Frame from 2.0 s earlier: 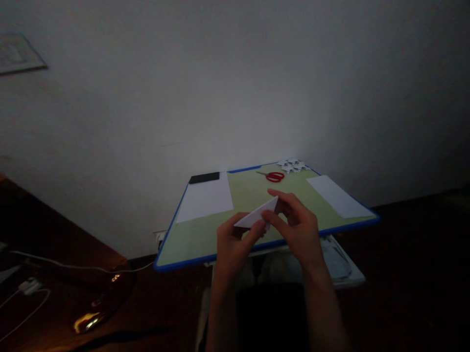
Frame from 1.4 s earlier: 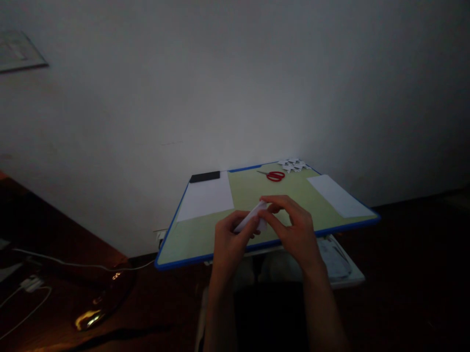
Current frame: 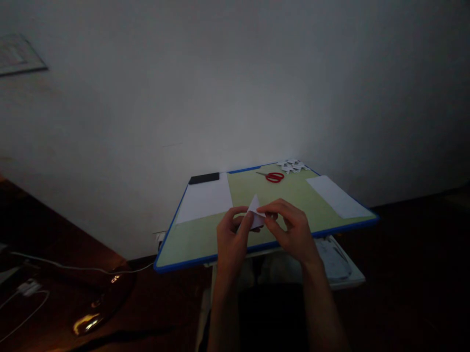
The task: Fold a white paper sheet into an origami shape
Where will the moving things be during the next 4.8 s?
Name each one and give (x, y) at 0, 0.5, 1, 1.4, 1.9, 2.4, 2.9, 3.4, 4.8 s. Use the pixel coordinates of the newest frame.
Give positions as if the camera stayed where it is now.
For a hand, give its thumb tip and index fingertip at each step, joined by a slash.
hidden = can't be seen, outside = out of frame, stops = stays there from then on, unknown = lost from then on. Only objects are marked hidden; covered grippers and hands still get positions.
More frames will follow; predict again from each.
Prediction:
folded white paper triangle: (255, 213) (253, 213) (253, 215) (258, 219) (259, 219) (256, 222) (259, 221) (261, 222) (263, 224)
left hand: (256, 212)/(252, 211) (253, 211)/(250, 206) (253, 213)/(234, 194) (255, 215)/(252, 213) (258, 221)/(253, 217) (253, 222)/(253, 224) (256, 218)/(255, 222) (257, 219)/(257, 222) (259, 221)/(259, 226)
right hand: (264, 215)/(256, 213) (261, 212)/(254, 209) (261, 211)/(261, 204) (261, 214)/(260, 210) (262, 216)/(262, 211) (259, 222)/(258, 218) (262, 221)/(263, 216) (263, 220)/(264, 219) (264, 219)/(265, 214)

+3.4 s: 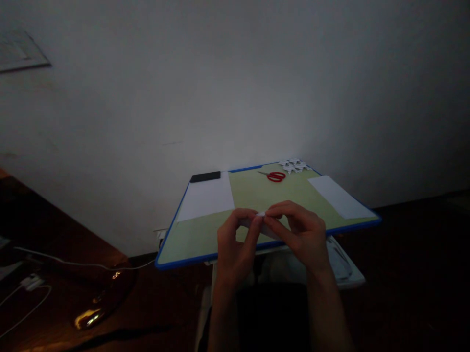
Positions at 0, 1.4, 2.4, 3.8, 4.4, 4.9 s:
left hand: (259, 218)/(259, 221) (261, 220)/(261, 225) (261, 221)/(263, 224) (270, 229)/(262, 226) (262, 226)/(260, 229) (257, 222)/(256, 224)
right hand: (266, 219)/(266, 218) (267, 218)/(267, 213) (268, 218)/(267, 219) (276, 217)/(277, 223) stops

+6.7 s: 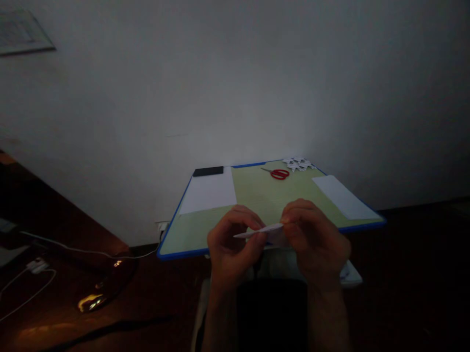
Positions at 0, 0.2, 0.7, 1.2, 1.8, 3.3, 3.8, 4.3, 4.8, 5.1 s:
folded white paper triangle: (269, 232) (269, 232) (269, 232) (267, 227) (260, 229) (255, 212) (257, 214) (258, 214) (263, 226) (263, 229)
left hand: (266, 234)/(260, 233) (266, 233)/(260, 232) (267, 234)/(260, 234) (273, 230)/(271, 234) (269, 232)/(271, 235) (244, 201)/(240, 206) (254, 209)/(244, 210) (256, 208)/(241, 197) (263, 219)/(260, 212) (264, 222)/(262, 215)
right hand: (281, 223)/(282, 226) (282, 223)/(282, 227) (282, 223)/(282, 226) (280, 222)/(279, 224) (269, 228)/(269, 225) (267, 235)/(262, 218) (272, 230)/(267, 219) (273, 228)/(262, 220) (277, 243)/(265, 233) (278, 246)/(264, 239)

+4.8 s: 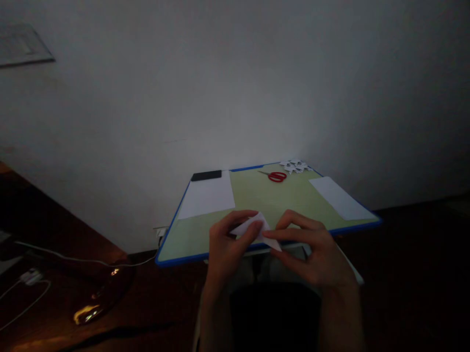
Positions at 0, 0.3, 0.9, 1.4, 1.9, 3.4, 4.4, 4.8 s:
folded white paper triangle: (259, 230) (259, 233) (254, 219) (256, 222) (256, 223) (257, 221) (260, 222) (265, 223)
right hand: (273, 246)/(261, 236) (274, 249)/(260, 243) (262, 222)/(263, 224) (261, 220)/(258, 215) (262, 221)/(256, 216) (261, 224)/(260, 217) (263, 224)/(265, 224) (258, 227)/(263, 222)

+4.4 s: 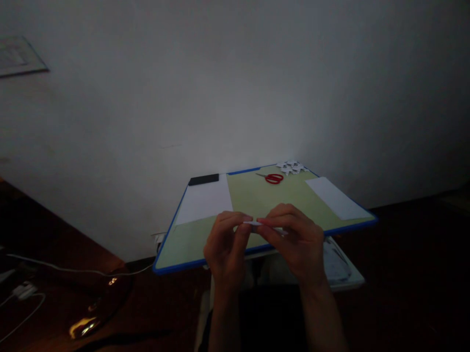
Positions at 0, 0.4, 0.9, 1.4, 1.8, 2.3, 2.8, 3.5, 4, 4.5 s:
right hand: (258, 228)/(259, 228) (253, 231)/(258, 226) (256, 229)/(256, 230) (257, 227)/(253, 228) (257, 231)/(261, 231) (261, 229)/(265, 234) (259, 232)/(262, 224) (258, 232)/(258, 221) (258, 230)/(255, 218) (252, 234)/(251, 212)

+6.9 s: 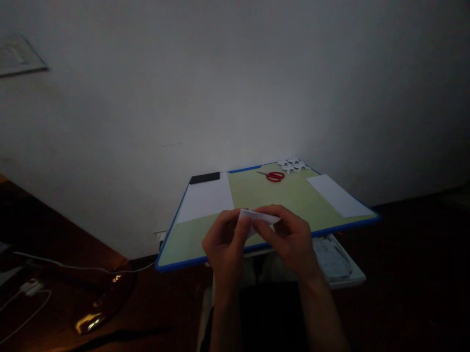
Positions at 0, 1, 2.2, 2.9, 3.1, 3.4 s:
right hand: (252, 223)/(252, 218) (258, 221)/(256, 218) (250, 229)/(244, 218) (254, 226)/(256, 221) (256, 220)/(262, 213) (259, 217)/(261, 220)

